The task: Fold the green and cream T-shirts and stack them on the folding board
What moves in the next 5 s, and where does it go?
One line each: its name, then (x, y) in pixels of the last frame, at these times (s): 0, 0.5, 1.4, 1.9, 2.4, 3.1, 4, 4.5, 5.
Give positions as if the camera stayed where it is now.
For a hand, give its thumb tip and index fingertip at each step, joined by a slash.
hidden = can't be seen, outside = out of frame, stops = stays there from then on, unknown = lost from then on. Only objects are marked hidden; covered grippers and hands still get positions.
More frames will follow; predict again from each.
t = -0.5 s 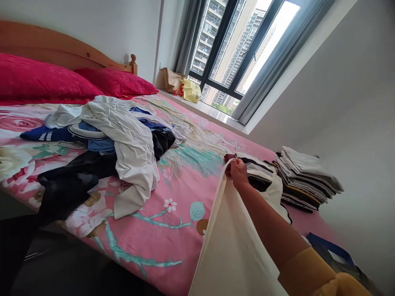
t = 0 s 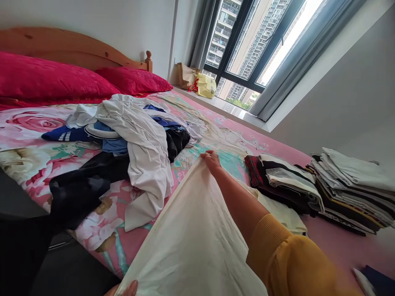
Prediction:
cream T-shirt with black trim: (254, 248) (232, 231) stops

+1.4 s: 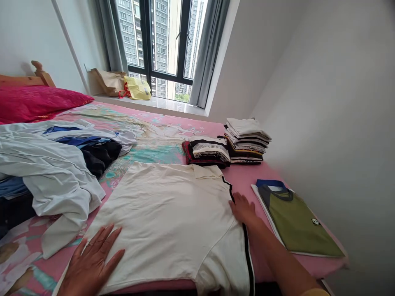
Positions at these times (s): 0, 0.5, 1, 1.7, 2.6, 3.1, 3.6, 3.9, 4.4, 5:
left hand: (119, 252)/(119, 229) (118, 250)/(119, 227) (113, 260)/(109, 236) (197, 218)/(196, 203) (125, 167)/(123, 164) (148, 173)/(145, 166) (168, 176)/(170, 170) (189, 173)/(189, 167) (198, 174)/(194, 169) (122, 228)/(118, 211)
right hand: (229, 200)/(231, 192) (238, 225)/(241, 213) (242, 264)/(243, 243) (210, 210)/(210, 198) unknown

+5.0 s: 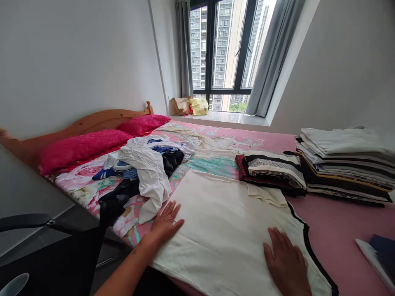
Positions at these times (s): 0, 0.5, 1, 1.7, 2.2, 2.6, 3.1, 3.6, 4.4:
cream T-shirt with black trim: (228, 226) (228, 226) (228, 226) (228, 226) (228, 226) (218, 218) (219, 222) stops
left hand: (181, 219)/(179, 204) (172, 233)/(171, 218) (202, 250)/(199, 226) (167, 239)/(163, 221) (164, 250)/(160, 231) outside outside outside outside
right hand: (266, 244)/(270, 229) (269, 243)/(271, 229) (247, 262)/(252, 242) outside/(339, 291) outside/(332, 295) outside outside outside outside

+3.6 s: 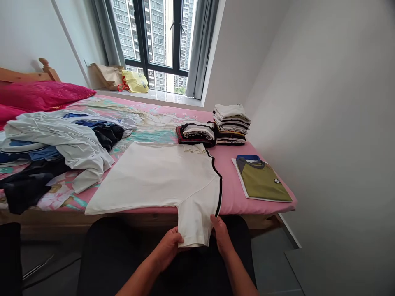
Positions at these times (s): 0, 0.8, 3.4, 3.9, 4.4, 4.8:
cream T-shirt with black trim: (165, 174) (162, 174) (163, 170) (166, 164) stops
left hand: (183, 242)/(189, 233) (186, 233)/(191, 240) (95, 186)/(97, 183) (119, 169)/(117, 166) (113, 173)/(112, 170) (114, 176)/(115, 173)
right hand: (211, 217)/(208, 215) (214, 236)/(208, 228) (212, 190)/(213, 196) (219, 172)/(218, 174) (215, 183)/(215, 187) (216, 183)/(218, 189)

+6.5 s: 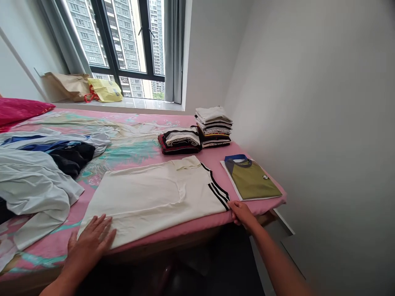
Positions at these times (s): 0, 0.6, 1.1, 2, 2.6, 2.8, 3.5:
left hand: (106, 225)/(109, 215) (184, 218)/(189, 206) (129, 228)/(128, 212) (121, 229)/(121, 214) (187, 215)/(188, 198) (188, 216)/(188, 199) (174, 187)/(176, 182)
right hand: (228, 202)/(230, 209) (212, 208)/(210, 198) (212, 215)/(211, 202) (208, 205)/(207, 196) (188, 191)/(191, 179) (190, 187)/(195, 177) (195, 176)/(190, 169)

